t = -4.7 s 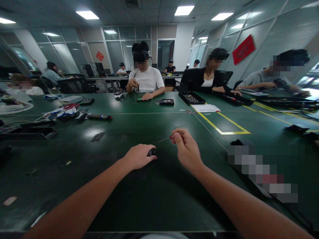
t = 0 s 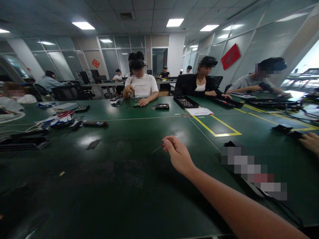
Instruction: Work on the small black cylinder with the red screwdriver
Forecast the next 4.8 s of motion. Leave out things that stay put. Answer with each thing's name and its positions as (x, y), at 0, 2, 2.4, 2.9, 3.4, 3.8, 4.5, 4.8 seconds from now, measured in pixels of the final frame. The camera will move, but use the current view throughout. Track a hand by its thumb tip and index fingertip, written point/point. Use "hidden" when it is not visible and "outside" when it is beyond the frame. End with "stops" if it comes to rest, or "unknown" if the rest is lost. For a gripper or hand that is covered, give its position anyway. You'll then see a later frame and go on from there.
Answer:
red screwdriver: (163, 146) (162, 147) (167, 156) (167, 143) (163, 146) (163, 146) (163, 151) (162, 147)
small black cylinder: hidden hidden (145, 147) (147, 152) stops
right hand: (165, 140)/(162, 142) (165, 141)/(161, 144) (164, 143)/(167, 151) (170, 139)/(167, 140) (165, 144)/(162, 144) (165, 143)/(162, 143) (168, 143)/(161, 150) (166, 145)/(163, 146)

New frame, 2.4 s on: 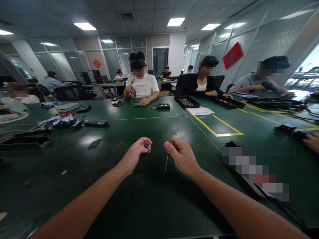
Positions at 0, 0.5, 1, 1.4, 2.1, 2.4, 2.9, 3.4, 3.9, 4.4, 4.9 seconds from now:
red screwdriver: (167, 155) (167, 143) (164, 146) (163, 146) (163, 151) (163, 147) (162, 146) (168, 144) stops
small black cylinder: (146, 147) (148, 152) (147, 151) (146, 151) (148, 154) (147, 152) (145, 151) (149, 154) (149, 153) (149, 155) (148, 152)
left hand: (145, 151)/(150, 145) (152, 158)/(155, 147) (151, 156)/(152, 145) (150, 156)/(152, 144) (151, 158)/(154, 147) (150, 156)/(153, 145) (150, 155)/(151, 144) (153, 158)/(156, 148) (153, 158)/(156, 147) (152, 158)/(156, 149) (152, 156)/(154, 146)
right hand: (164, 142)/(168, 151) (171, 138)/(167, 139) (165, 144)/(162, 143) (165, 143)/(163, 143) (169, 143)/(161, 150) (166, 144)/(163, 146) (166, 144)/(162, 144) (173, 134)/(171, 140) (173, 135)/(170, 139) (171, 135)/(167, 138) (175, 133)/(172, 138)

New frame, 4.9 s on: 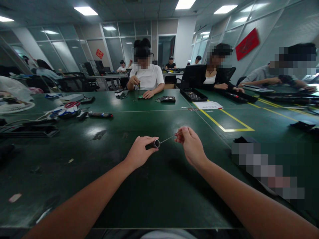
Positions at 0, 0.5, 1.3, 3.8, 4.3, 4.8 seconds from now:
right hand: (182, 126)/(178, 131) (177, 131)/(174, 133) (181, 129)/(178, 131) (176, 131)/(172, 133) (175, 132)/(171, 134) (176, 131)/(171, 130)

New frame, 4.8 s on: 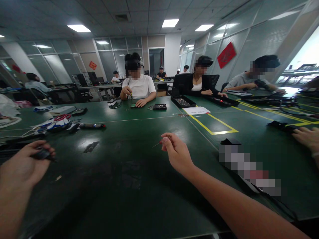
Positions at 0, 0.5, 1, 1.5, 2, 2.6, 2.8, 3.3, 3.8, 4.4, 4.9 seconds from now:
red screwdriver: (161, 142) (161, 146) (162, 145) (160, 146) (161, 147) (160, 146) (160, 149) (160, 150) (161, 145) (163, 144) (160, 147)
small black cylinder: (43, 154) (143, 147) (147, 154) (146, 153) (145, 152) (144, 152) (145, 153) (145, 153) (146, 155) (146, 153) (145, 152)
left hand: (51, 143)/(55, 139) (148, 152)/(145, 140) (151, 159)/(152, 146) (150, 158)/(152, 147) stops
right hand: (164, 138)/(160, 138) (161, 141)/(162, 144) (165, 139)/(162, 139) (162, 144)/(159, 143) (163, 143)/(160, 141) (164, 143)/(161, 144) (164, 141)/(158, 145) (164, 143)/(160, 147) (164, 139)/(161, 141) stops

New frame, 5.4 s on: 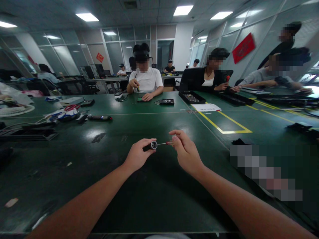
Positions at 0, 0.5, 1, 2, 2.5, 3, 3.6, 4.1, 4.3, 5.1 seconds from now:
right hand: (173, 136)/(168, 134) (171, 137)/(168, 134) (179, 128)/(177, 135) (174, 137)/(169, 137) (174, 138)/(168, 138) (171, 138)/(170, 137) (179, 129)/(176, 134) (176, 133)/(170, 138) (174, 135)/(167, 138) (173, 135)/(168, 136)

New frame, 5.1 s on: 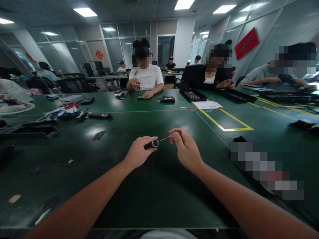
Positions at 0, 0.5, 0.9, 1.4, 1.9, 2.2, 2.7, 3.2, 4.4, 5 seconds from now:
right hand: (174, 132)/(169, 134) (180, 127)/(176, 131) (178, 129)/(173, 131) (176, 130)/(170, 137) (175, 132)/(168, 133) (173, 134)/(168, 137) (181, 125)/(177, 133) (178, 128)/(174, 132) (172, 134)/(170, 136) (175, 132)/(174, 134)

